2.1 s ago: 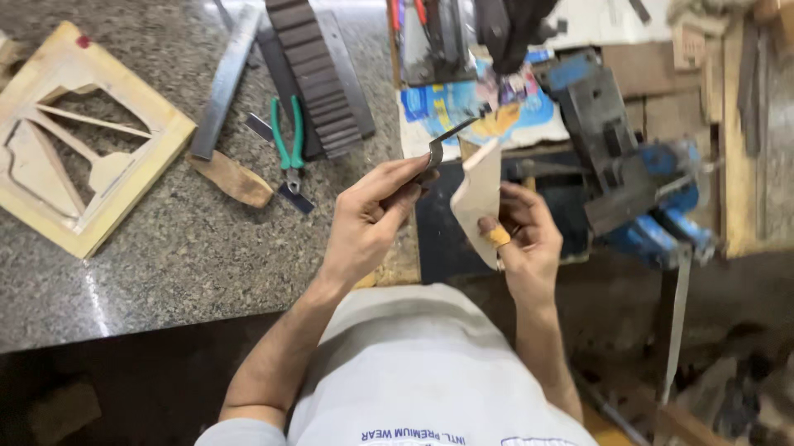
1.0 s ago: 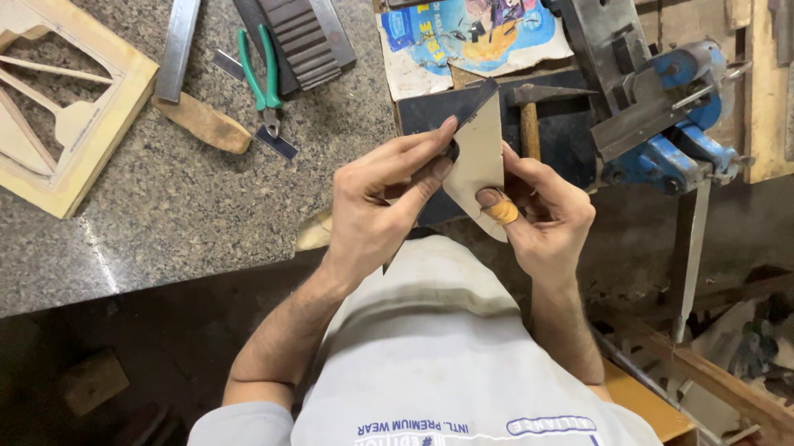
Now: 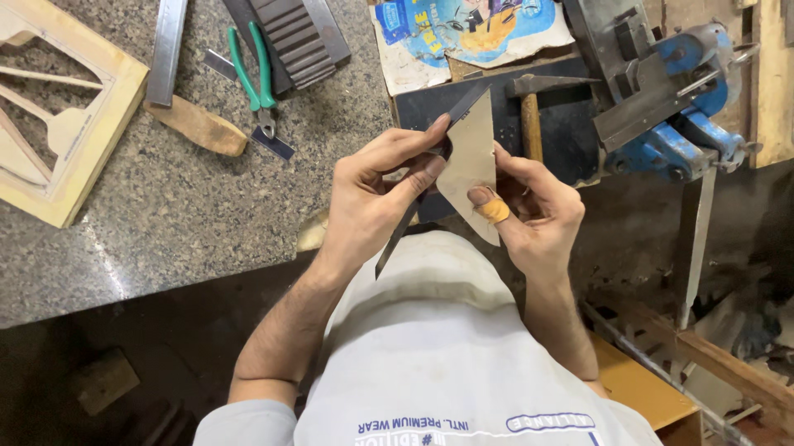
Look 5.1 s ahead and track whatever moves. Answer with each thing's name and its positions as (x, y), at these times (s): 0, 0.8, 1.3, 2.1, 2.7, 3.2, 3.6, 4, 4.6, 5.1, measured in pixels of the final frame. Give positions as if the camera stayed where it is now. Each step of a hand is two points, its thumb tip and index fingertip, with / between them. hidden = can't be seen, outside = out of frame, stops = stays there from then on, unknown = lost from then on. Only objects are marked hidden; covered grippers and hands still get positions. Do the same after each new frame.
bent steel strip: (439, 155) (353, 163) (373, 153) (597, 229) (596, 226) (601, 226) (594, 225) (587, 226) (533, 154) (375, 168)
pale plywood template piece: (471, 167) (465, 149) stops
wooden-handled hammer: (531, 126) (538, 139) (591, 181) (644, 321) (681, 287) (661, 276) (650, 269) (626, 277) (592, 261) (519, 150)
left hand: (440, 168)/(445, 122) (359, 148)/(357, 136) (380, 140)/(383, 132) (610, 223)/(596, 220) (609, 222)/(595, 221) (604, 225)/(592, 221) (605, 221)/(593, 220) (601, 221)/(590, 216) (538, 178)/(538, 134) (371, 185)/(366, 148)
right hand: (473, 191)/(491, 149) (480, 160)/(511, 138) (541, 184)/(543, 169) (592, 318)/(590, 310) (603, 287)/(648, 283) (587, 277)/(630, 274) (582, 275)/(622, 270) (571, 276)/(610, 272) (544, 274)/(574, 237) (482, 176)/(501, 148)

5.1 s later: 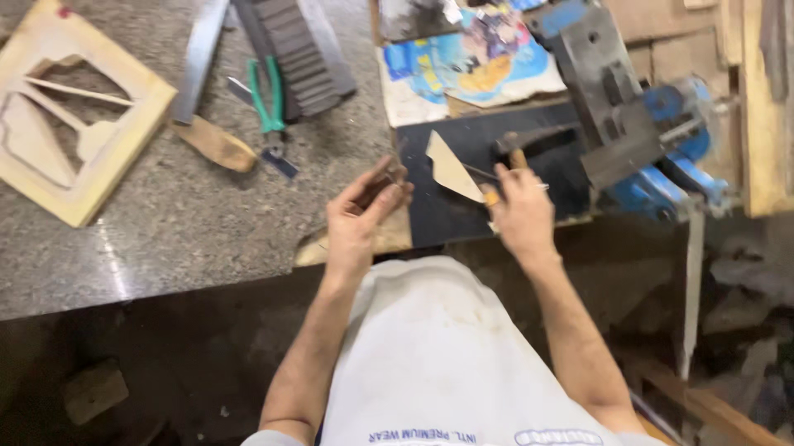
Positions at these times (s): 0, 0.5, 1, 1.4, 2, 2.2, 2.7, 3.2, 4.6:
bent steel strip: (397, 176) (398, 162) (404, 184) (413, 193) (442, 189) (447, 188) (441, 183) (396, 155) (357, 144)
pale plywood template piece: (450, 170) (444, 184) (434, 198) (447, 206) (468, 210) (470, 210) (466, 205) (449, 174) (477, 173)
wooden-handled hammer: (520, 166) (536, 186) (536, 186) (536, 186) (536, 186) (536, 186) (536, 186) (536, 186) (392, 144)
left hand: (394, 190)/(390, 159) (396, 192)/(392, 157) (406, 201)/(403, 163) (412, 204)/(414, 167) (439, 203)/(444, 163) (444, 203)/(450, 163) (436, 198)/(446, 160) (397, 168)/(399, 140) (351, 125)/(358, 135)
right hand: (486, 190)/(503, 167) (455, 210)/(466, 173) (436, 227)/(449, 183) (450, 232)/(465, 188) (467, 237)/(487, 195) (470, 237)/(490, 195) (464, 232)/(485, 191) (453, 195)/(464, 164) (395, 196)/(406, 153)

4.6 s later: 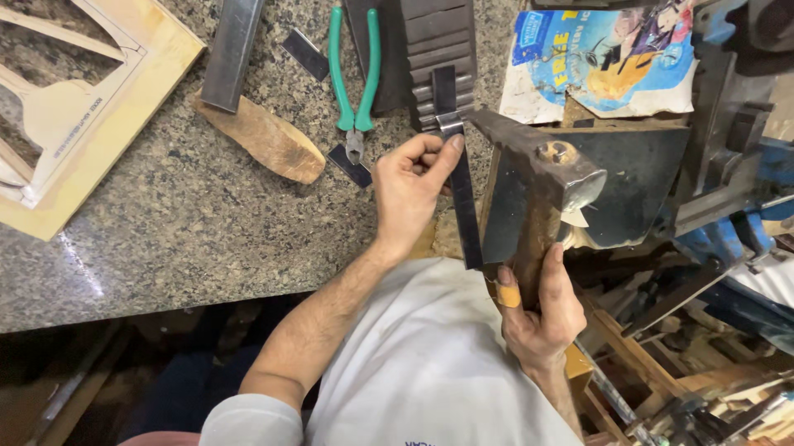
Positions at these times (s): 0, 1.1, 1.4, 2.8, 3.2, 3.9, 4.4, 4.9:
bent steel strip: (458, 171) (457, 170) (457, 168) (500, 230) (581, 293) (686, 374) (663, 371) (652, 364)
pale plywood template piece: (574, 217) (574, 217) (574, 217) (574, 217) (562, 210) (677, 351) (661, 348) (654, 343)
wooden-handled hammer: (540, 223) (525, 219) (519, 217) (666, 269) outside stops
left hand: (457, 142)/(459, 154) (456, 147)/(455, 158) (455, 144)/(457, 153) (501, 248)/(500, 221) (572, 319)/(575, 274) (670, 385)/(707, 358) (644, 374)/(687, 357) (650, 377)/(669, 341)
right hand: (506, 270)/(557, 243) (497, 267)/(545, 245) (496, 268)/(543, 246) (629, 251)/(669, 229) (558, 225)/(581, 208) (663, 355)/(725, 323) (653, 351)/(706, 319) (648, 347)/(696, 310)

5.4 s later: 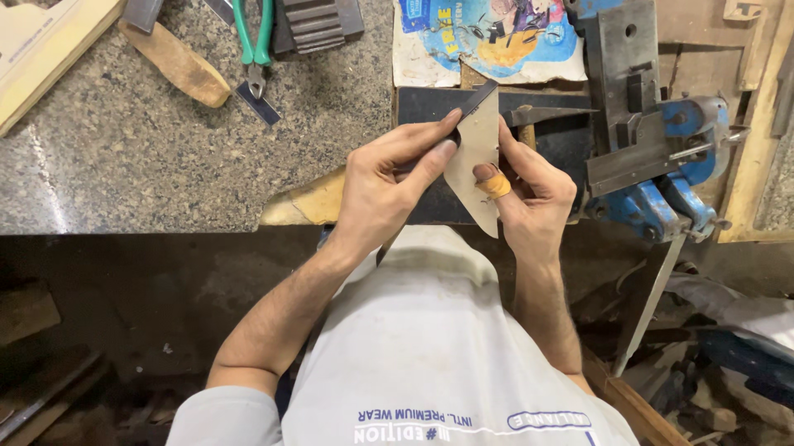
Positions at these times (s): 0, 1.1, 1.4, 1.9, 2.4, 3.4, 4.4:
bent steel strip: (449, 141) (431, 187) (419, 169) (392, 126) (387, 123) (413, 165) (631, 88)
pale plywood template piece: (474, 161) (485, 160) (463, 137) (436, 127) (424, 120) (418, 135) (418, 131)
thin metal scriber: hidden hidden (459, 161) (483, 133) (472, 131) (467, 135) hidden
long steel lever of blue cutter: (649, 304) (649, 304) (649, 304) (649, 304) (649, 304) (649, 304) (585, 301)
left hand: (450, 156)/(454, 116) (448, 153)/(458, 121) (433, 146)/(429, 101) (437, 157)/(453, 132) (435, 153)/(447, 129) (390, 183)/(415, 162) (588, 104)/(623, 87)
right hand: (475, 167)/(497, 118) (481, 167)/(489, 124) (471, 166)/(471, 139) (467, 172)/(479, 137) (445, 168)/(444, 145) (437, 172)/(436, 150) (569, 331)/(587, 338)

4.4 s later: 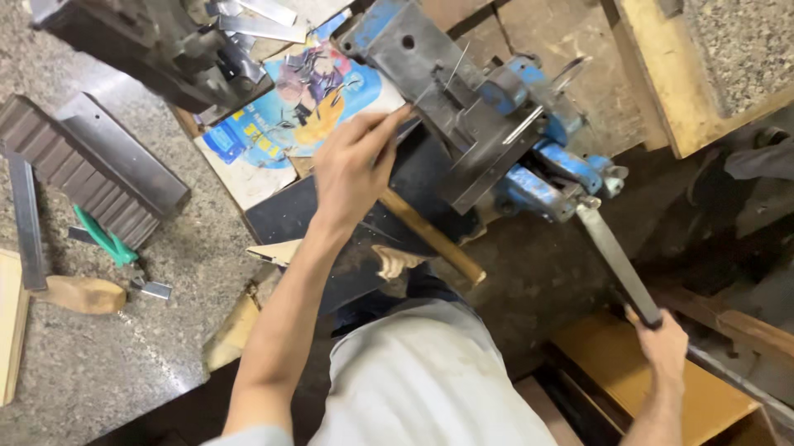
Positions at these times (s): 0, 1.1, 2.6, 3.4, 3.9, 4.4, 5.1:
bent steel strip: (418, 102) (456, 69) (438, 66) (444, 54) (304, 199) (52, 375) (26, 364)
pale plywood template piece: (278, 253) (278, 253) (278, 253) (278, 253) (278, 253) (272, 248) (233, 261)
long steel lever of blue cutter: (618, 263) (602, 281) (597, 274) (602, 267) (606, 289) stops
left hand: (390, 140)/(400, 112) (428, 95)/(447, 72) (422, 81)/(438, 63) (424, 71)/(437, 53) (319, 231)/(274, 160) (67, 380)/(31, 349) (49, 396)/(31, 355)
right hand: (614, 304)/(646, 301) (646, 342)/(667, 340) (632, 326)/(647, 327) (635, 326)/(649, 325) (522, 259)/(527, 243) (313, 246)/(254, 250) (255, 300)/(249, 276)

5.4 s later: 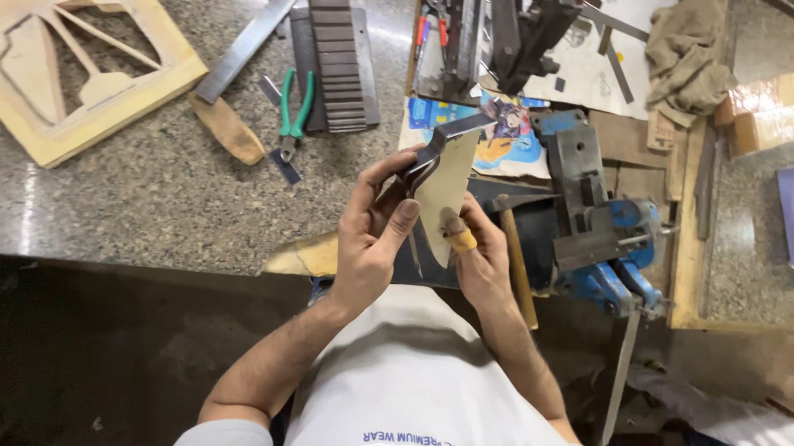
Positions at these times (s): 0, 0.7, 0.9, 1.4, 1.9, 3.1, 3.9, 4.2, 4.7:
bent steel strip: (419, 166) (440, 184) (445, 196) (453, 204) (461, 207) (415, 160) (603, 322) (588, 309) (592, 305)
pale plywood template piece: (447, 192) (474, 199) (482, 205) (492, 212) (496, 218) (452, 188) stops
wooden-handled hammer: (512, 248) hidden hidden hidden hidden (505, 225) (612, 380) (604, 365) (613, 350)
left hand: (412, 204)/(408, 157) (431, 221)/(432, 170) (427, 218)/(437, 181) (428, 226)/(438, 193) (429, 229)/(445, 194) (412, 186)/(417, 166) (580, 321)/(582, 315) (579, 314)/(576, 311) (582, 310)/(578, 306)
right hand: (456, 223)/(441, 209) (475, 235)/(488, 193) (484, 244)/(493, 202) (491, 256)/(500, 211) (493, 256)/(499, 211) (498, 246)/(523, 232) (589, 380)/(595, 373) (584, 378)/(615, 376) (592, 361)/(621, 359)

